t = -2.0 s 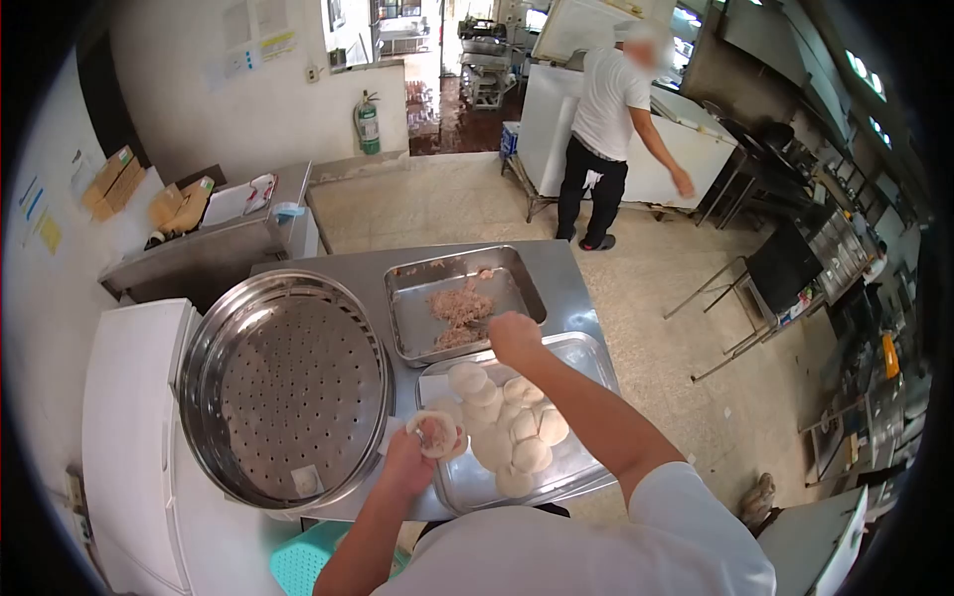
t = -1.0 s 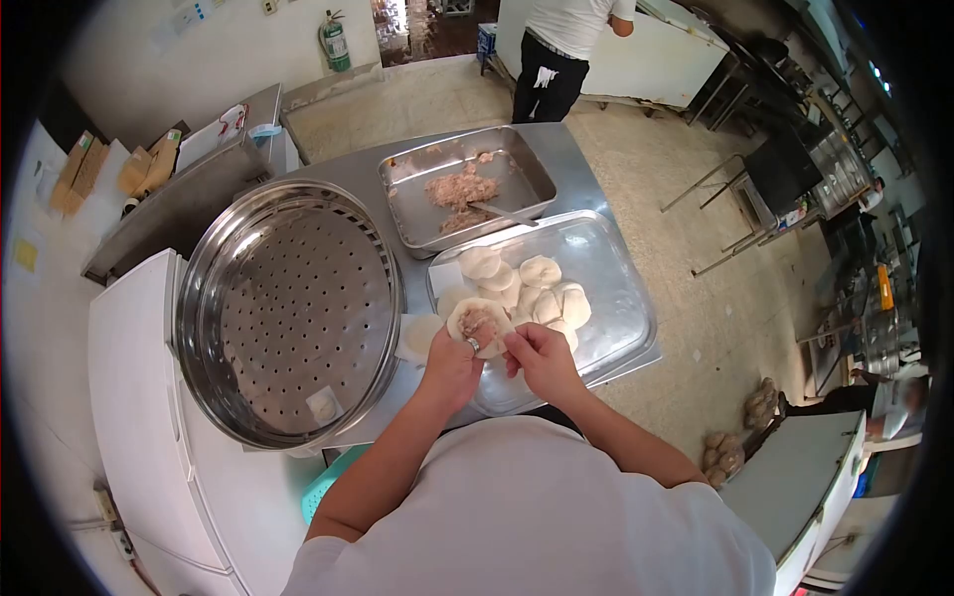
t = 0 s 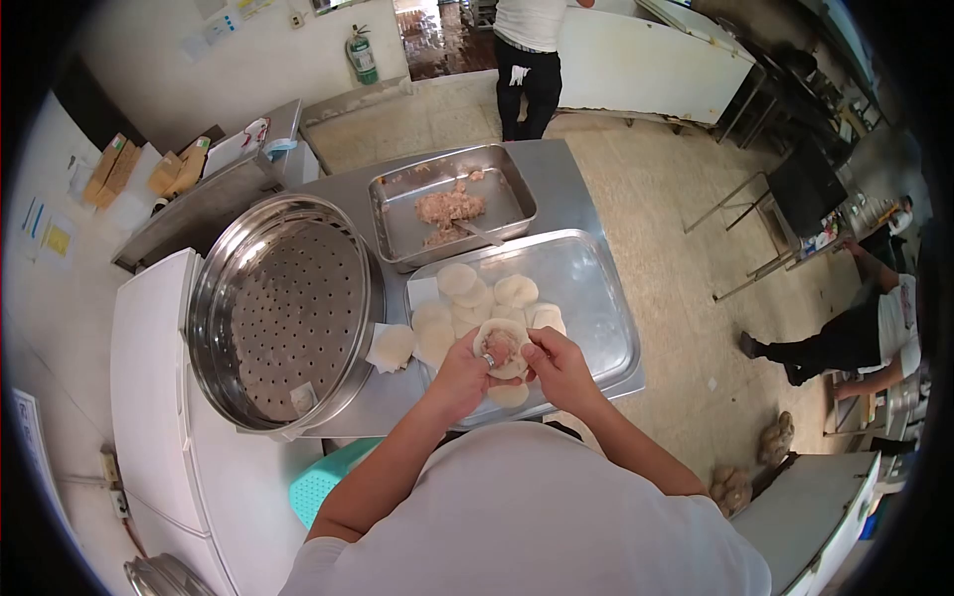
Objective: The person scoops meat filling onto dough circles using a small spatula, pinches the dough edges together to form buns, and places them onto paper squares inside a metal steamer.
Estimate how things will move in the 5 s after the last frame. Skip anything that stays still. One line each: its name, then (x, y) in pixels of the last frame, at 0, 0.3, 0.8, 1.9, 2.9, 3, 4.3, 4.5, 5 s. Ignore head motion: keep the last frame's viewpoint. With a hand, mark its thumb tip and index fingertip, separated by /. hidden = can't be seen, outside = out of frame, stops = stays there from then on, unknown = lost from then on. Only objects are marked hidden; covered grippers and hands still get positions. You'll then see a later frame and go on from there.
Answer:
meat-filled dough bun: (502, 347) (497, 348) (481, 346) (461, 339) (463, 346) (464, 349) (454, 337) stops
left hand: (503, 348)/(510, 332) (496, 350)/(507, 332) (486, 351)/(497, 333) (470, 330)/(480, 335) (474, 355)/(481, 346) (475, 359)/(483, 348) (433, 303)/(454, 316) (410, 299)/(452, 317) (416, 294)/(454, 331)
right hand: (525, 346)/(517, 341) (521, 348)/(522, 349) (503, 344)/(501, 342) (486, 334)/(490, 332) (481, 350)/(484, 342) (480, 353)/(482, 343) (462, 340)/(464, 333) stops

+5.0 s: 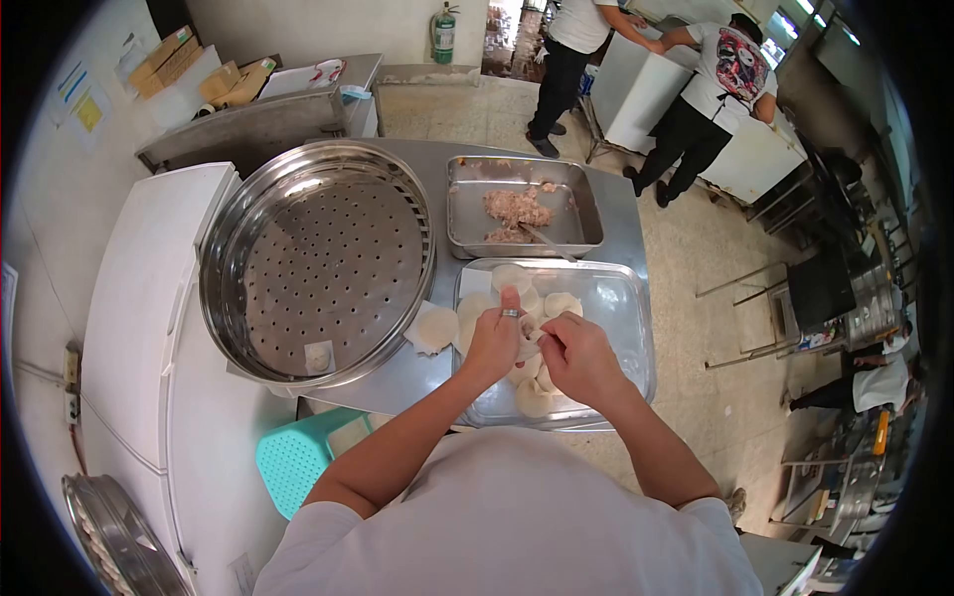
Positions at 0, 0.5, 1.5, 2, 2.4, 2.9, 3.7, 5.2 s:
meat-filled dough bun: (528, 337) (528, 325) (522, 303) (521, 302) (523, 306) (525, 329) (580, 379) (463, 353)
left hand: (509, 285)/(527, 331) (512, 286)/(525, 308) (486, 232)/(528, 289) (482, 245)/(529, 285) (467, 236)/(543, 293) (479, 248)/(538, 315) (563, 308)/(596, 370) (423, 304)/(478, 338)
right hand: (545, 340)/(546, 335) (545, 331)/(545, 325) (549, 304)/(548, 297) (544, 301)/(555, 299) (549, 303)/(559, 296) (556, 330)/(550, 325) (601, 376)/(597, 369) (471, 339)/(476, 337)

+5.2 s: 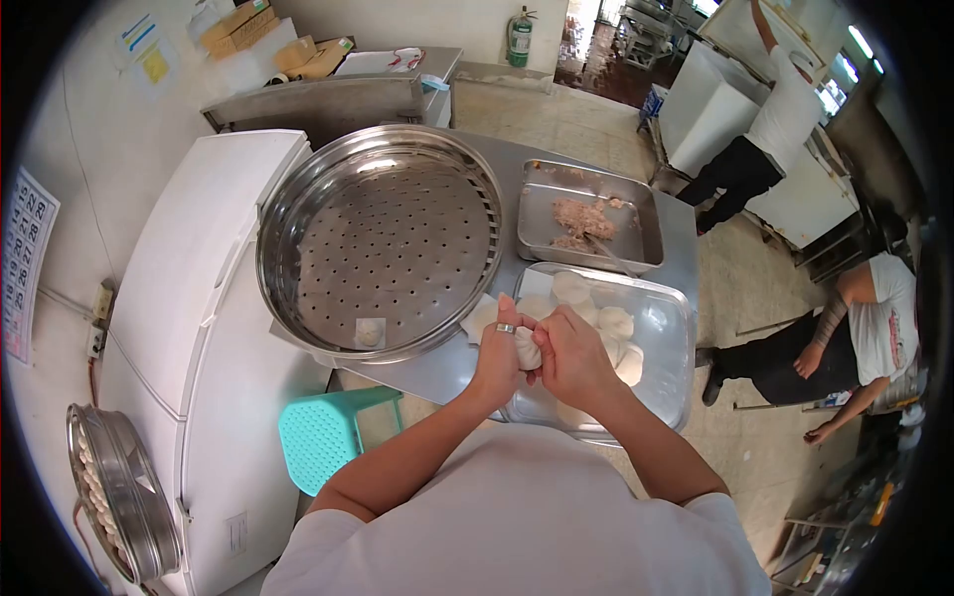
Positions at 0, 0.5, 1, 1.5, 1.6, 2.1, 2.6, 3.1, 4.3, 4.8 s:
meat-filled dough bun: (526, 347) (452, 326) (412, 328) (426, 303) (440, 290) (515, 303) (578, 340) (625, 368) (628, 389) (629, 393)
left hand: (494, 294)/(540, 336) (424, 276)/(466, 317) (382, 281)/(433, 301) (389, 271)/(452, 304) (395, 271)/(463, 307) (480, 288)/(516, 316) (549, 346)/(536, 315) (536, 303)/(521, 275) (532, 274)/(537, 271) (534, 278)/(538, 271)
right hand: (538, 334)/(543, 333) (458, 318)/(463, 315) (409, 340)/(397, 307) (417, 321)/(426, 282) (428, 300)/(440, 270) (516, 295)/(512, 283) (575, 333)/(574, 323) (625, 360)/(622, 349) (631, 384)/(627, 374) (630, 386)/(627, 377)

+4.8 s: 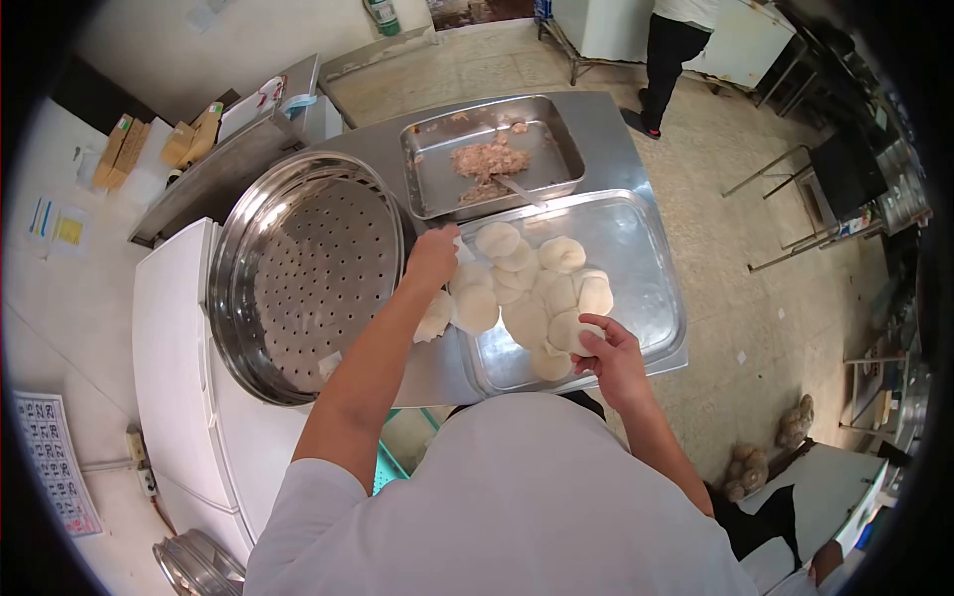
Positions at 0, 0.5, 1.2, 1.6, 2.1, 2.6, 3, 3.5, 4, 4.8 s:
meat-filled dough bun: (587, 338) (589, 341) (581, 342) (581, 344) (581, 343) (581, 345) (584, 347) (658, 342) (676, 318) (646, 297)
white paper square: (464, 252) (464, 252) (464, 252) (464, 252) (470, 254) (467, 248) (463, 244) (633, 300) (644, 300) (638, 304)
left hand: (453, 248)/(455, 239) (464, 247)/(468, 244) (459, 259)/(462, 253) (458, 260)/(464, 250) (459, 258)/(457, 254) (457, 257)/(457, 255) (449, 237)/(447, 236) (625, 293)/(622, 293) (639, 287)/(639, 287) (636, 289)/(645, 284)
right hand: (584, 332)/(580, 320) (585, 335)/(581, 322) (576, 338)/(572, 324) (576, 339)/(572, 325) (577, 337)/(574, 325) (580, 339)/(576, 326) (582, 342)/(579, 327) (654, 344)/(659, 329) (669, 327)/(681, 310) (642, 313)/(649, 289)

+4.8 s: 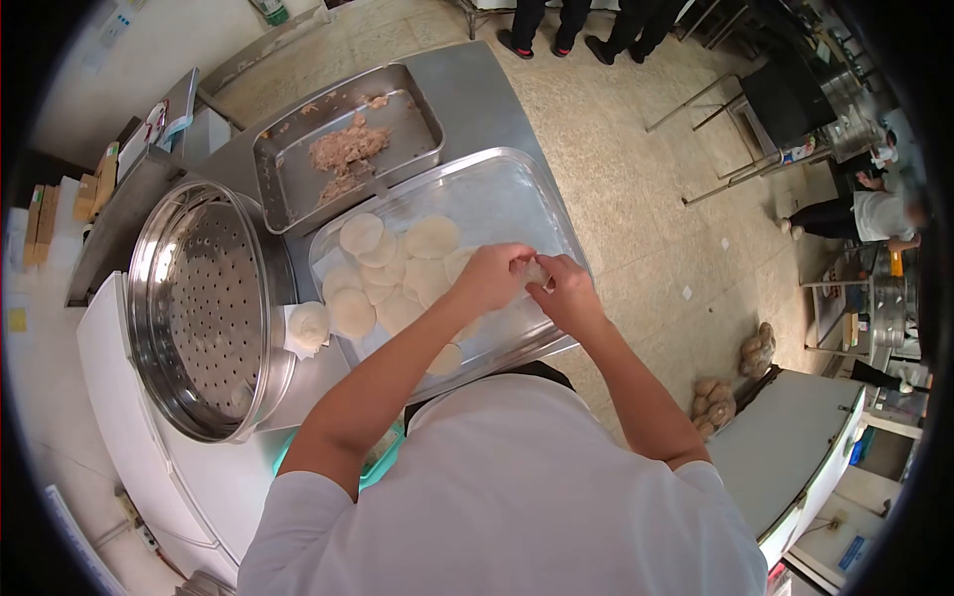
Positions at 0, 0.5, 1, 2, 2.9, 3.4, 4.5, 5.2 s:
meat-filled dough bun: (534, 271) (532, 275) (526, 276) (223, 362) (248, 379) stops
white paper square: (526, 280) (525, 286) (523, 286) (225, 375) (251, 385) (253, 384) (255, 371) (255, 371)
left hand: (517, 266)/(530, 257) (502, 286)/(518, 274) (440, 312)/(448, 296) (287, 423)/(286, 410) (259, 440)/(259, 430) (259, 441)/(258, 431) (330, 382)/(330, 367) (371, 357)/(377, 342)
right hand: (533, 290)/(538, 261) (530, 292)/(538, 263) (525, 293)/(520, 263) (220, 380)/(209, 359) (242, 390)/(237, 376) (244, 387)/(239, 374) (434, 308)/(433, 293) (438, 336)/(442, 331)

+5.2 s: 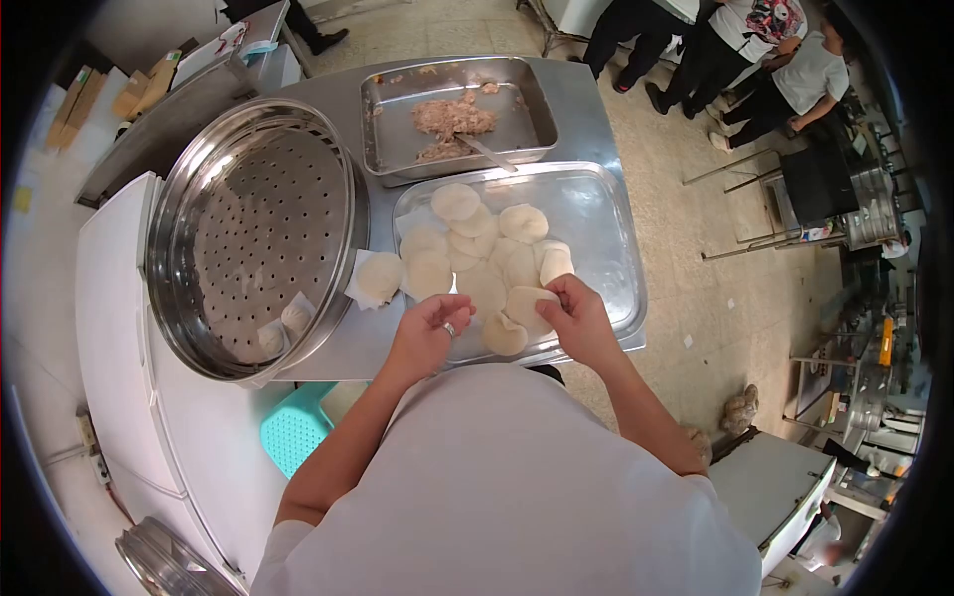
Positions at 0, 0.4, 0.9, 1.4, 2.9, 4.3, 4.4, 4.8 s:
small metal spatula: (487, 152) (487, 152) (487, 152) (487, 152) (452, 106) (460, 160) (458, 160) (450, 156)
flat dough circle: (531, 308) (506, 298) (537, 298) (522, 305) (423, 298) (415, 294) (412, 290) (400, 220)
left hand: (463, 317)/(468, 305) (509, 295)/(511, 295) (529, 293)/(524, 286) (515, 302)/(515, 293) (425, 281)/(445, 280) (409, 273)/(433, 273) (403, 268)/(429, 268) (371, 201)/(411, 196)
right hand: (539, 308)/(542, 305) (531, 304)/(518, 280) (555, 303)/(554, 299) (533, 289)/(531, 292) (484, 109)/(478, 107) (466, 146)/(467, 151) (464, 147)/(467, 150) (479, 165)/(479, 175)

